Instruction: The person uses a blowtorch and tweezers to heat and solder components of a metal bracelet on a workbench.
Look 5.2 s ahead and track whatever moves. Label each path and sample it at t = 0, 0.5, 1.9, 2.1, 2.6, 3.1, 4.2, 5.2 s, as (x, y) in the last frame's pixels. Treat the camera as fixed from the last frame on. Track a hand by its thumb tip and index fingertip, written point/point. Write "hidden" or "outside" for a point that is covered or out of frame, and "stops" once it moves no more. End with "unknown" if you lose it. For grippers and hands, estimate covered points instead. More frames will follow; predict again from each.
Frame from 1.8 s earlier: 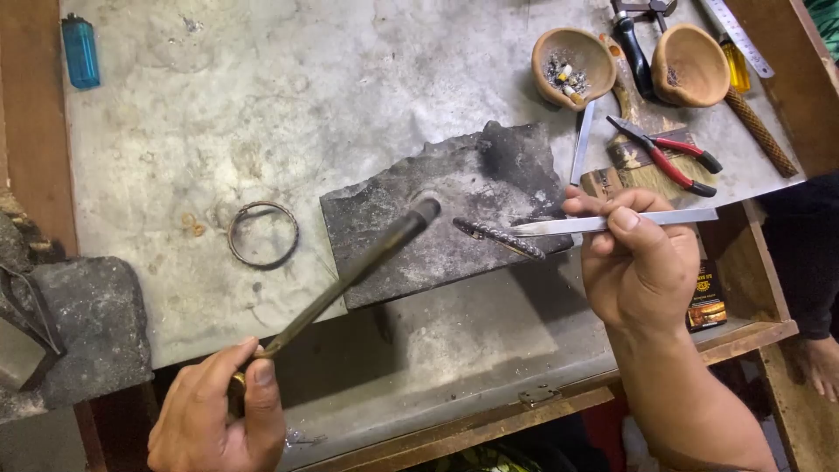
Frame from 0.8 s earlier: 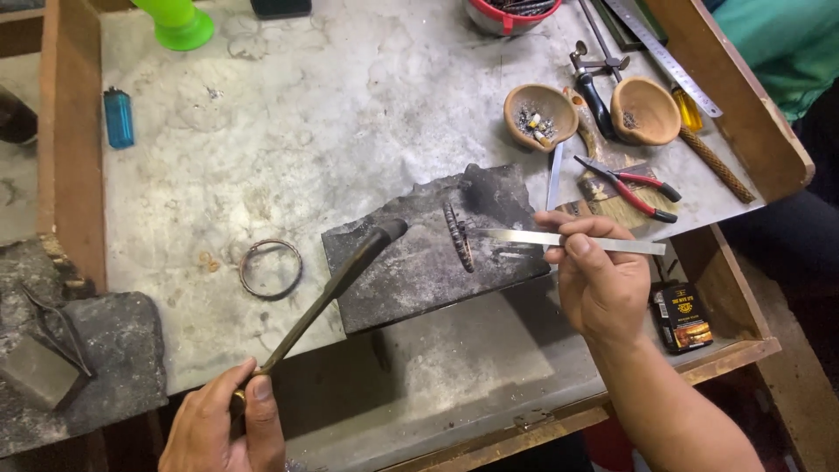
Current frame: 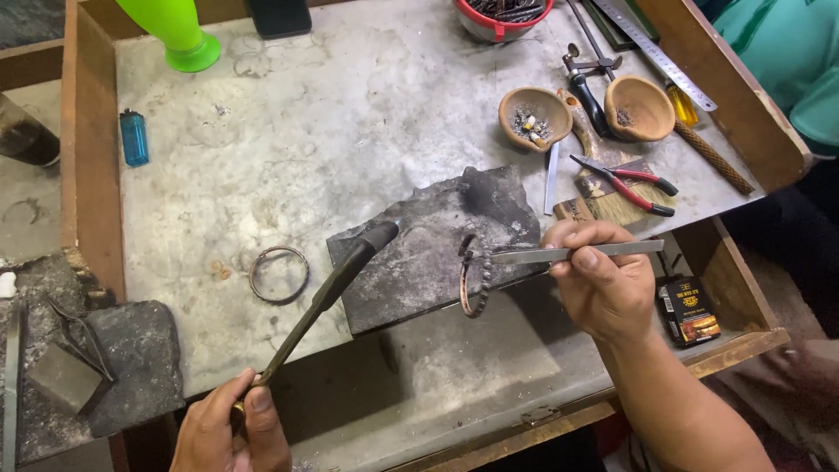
brass blowtorch: (315, 309) (333, 310) (389, 328) (389, 320) (391, 310) (370, 316) (276, 334) (272, 340)
steel tweezers: (568, 254) (557, 264) (525, 211) (516, 206) (503, 208) (559, 196) (582, 226) (494, 179)
metal bracelet: (473, 277) (432, 264) (427, 271) (430, 274) (435, 266) (430, 264) (430, 264) (438, 284)
left hand: (258, 387)/(247, 370) (266, 387)/(258, 372) (326, 380)/(314, 369) (329, 369)/(317, 359) (336, 358)/(325, 346) (312, 371)/(303, 360) (228, 425)/(226, 409) (226, 423)/(226, 409)
right hand: (581, 257)/(573, 246) (528, 268)/(526, 253) (493, 229)/(490, 217) (486, 224)/(485, 216) (476, 227)/(472, 214) (517, 207)/(518, 197) (546, 239)/(537, 240) (464, 204)/(469, 206)

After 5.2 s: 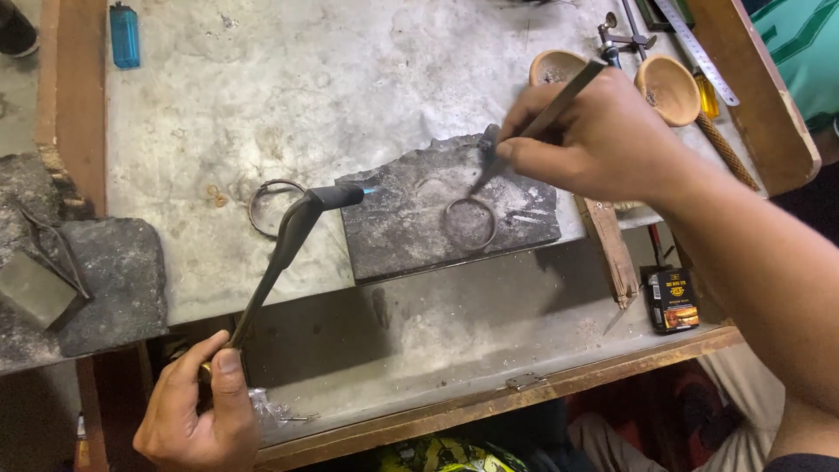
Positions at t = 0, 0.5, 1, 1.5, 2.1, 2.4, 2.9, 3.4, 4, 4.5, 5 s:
brass blowtorch: (273, 271) (276, 269) (310, 283) (294, 290) (272, 277) (268, 276) (277, 273) (338, 257) (318, 244) (338, 249) (377, 254)
steel tweezers: (537, 125) (558, 165) (585, 204) (558, 253) (591, 251) (583, 252) (595, 221) (573, 210) (574, 207) (578, 211) (567, 224)
metal bracelet: (469, 224) (455, 225) (478, 205) (487, 274) (507, 293) (499, 293) (457, 248) (451, 220) (457, 219) (456, 216) (453, 222)
left hand: (221, 348)/(219, 336) (225, 345)/(221, 333) (242, 370)/(231, 339) (231, 369)/(222, 347) (221, 347)/(218, 336) (224, 350)/(219, 337) (232, 348)/(224, 332) (268, 319)/(260, 306) (249, 311)/(245, 303) (269, 309)/(260, 299) (310, 298)/(297, 292)
right hand: (501, 148)/(505, 152) (529, 178)/(522, 168) (582, 199)/(575, 200) (578, 248)/(561, 247) (602, 245)/(589, 245) (594, 245)/(582, 245) (574, 224)/(558, 218) (550, 213)/(544, 200) (566, 200)/(557, 198) (552, 214)/(543, 199) (536, 228)/(534, 212)

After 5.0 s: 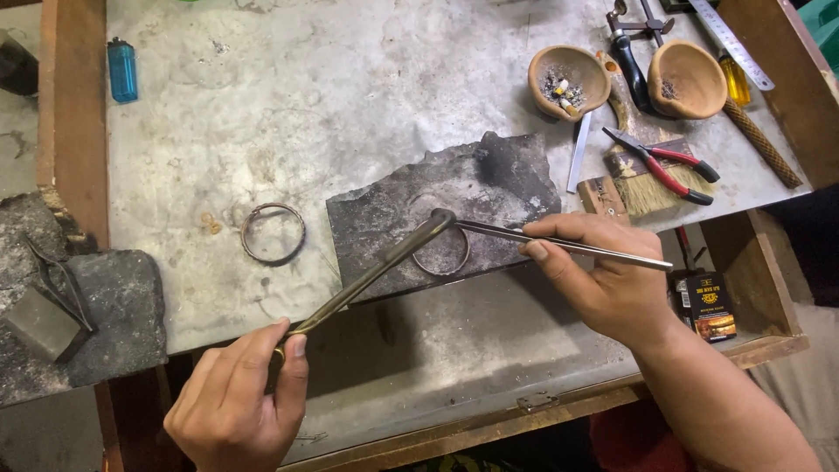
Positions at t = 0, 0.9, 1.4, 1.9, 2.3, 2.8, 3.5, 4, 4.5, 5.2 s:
brass blowtorch: (364, 281) (355, 277) (360, 279) (318, 271) (315, 276) (304, 280) (335, 295) (339, 294) (353, 291) (351, 302)
steel tweezers: (564, 244) (567, 248) (565, 251) (533, 281) (600, 246) (505, 172) (558, 235) (575, 249) (562, 248) (560, 249)
metal bracelet: (439, 246) (439, 246) (439, 246) (463, 196) (441, 244) (441, 244) (428, 258) stops
left hand: (294, 330)/(282, 324) (293, 329)/(286, 321) (295, 330)/(288, 320) (252, 345)/(246, 331) (242, 349)/(239, 337) (227, 355)/(225, 342) (257, 356)/(251, 341) (259, 351)/(255, 334) (269, 343)/(266, 330) (265, 350)/(260, 333)
right hand: (530, 248)/(528, 231) (539, 251)/(540, 226) (537, 254)/(541, 229) (513, 294)/(517, 279) (534, 255)/(527, 242) (475, 196)/(472, 194) (528, 238)/(523, 226) (566, 253)/(567, 241) (550, 249)/(554, 242) (549, 249)/(553, 241)

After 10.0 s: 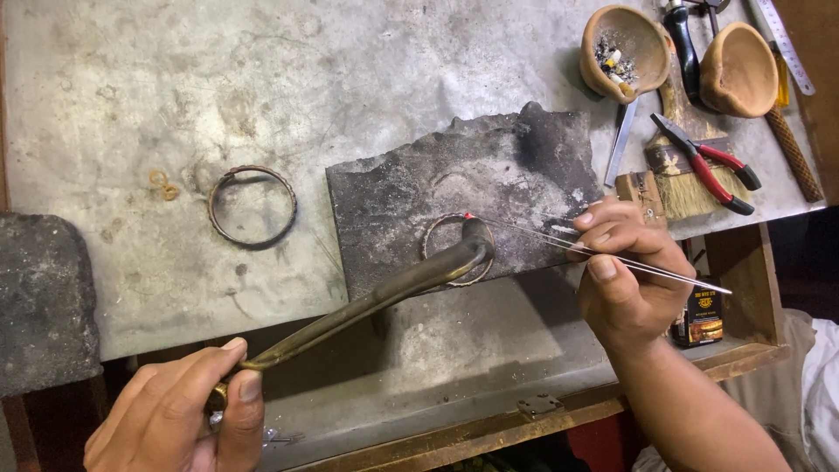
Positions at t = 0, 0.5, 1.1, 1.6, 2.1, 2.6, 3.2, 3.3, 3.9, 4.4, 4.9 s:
brass blowtorch: (363, 305) (366, 307) (347, 296) (343, 292) (347, 284) (312, 289) (334, 301) (343, 314) (328, 309) (332, 310) (333, 314)
steel tweezers: (606, 257) (606, 255) (615, 254) (634, 263) (608, 289) (577, 306) (608, 276) (618, 268) (603, 270) (606, 271) (599, 263)
left hand: (247, 365)/(237, 344) (249, 365)/(237, 341) (239, 352)/(231, 340) (230, 362)/(220, 342) (243, 337)/(243, 325) (197, 367)/(191, 344) (213, 368)/(209, 346) (225, 368)/(219, 348) (214, 360)/(210, 343) (214, 372)/(208, 348) (204, 378)/(201, 349)
right hand: (596, 259)/(600, 247) (599, 259)/(601, 247) (611, 258)/(613, 248) (614, 265)/(616, 251) (592, 295)/(588, 284) (557, 319)/(558, 296) (589, 274)/(583, 259) (601, 274)/(601, 259) (592, 276)/(587, 263) (593, 275)/(587, 262) (601, 269)/(594, 254)

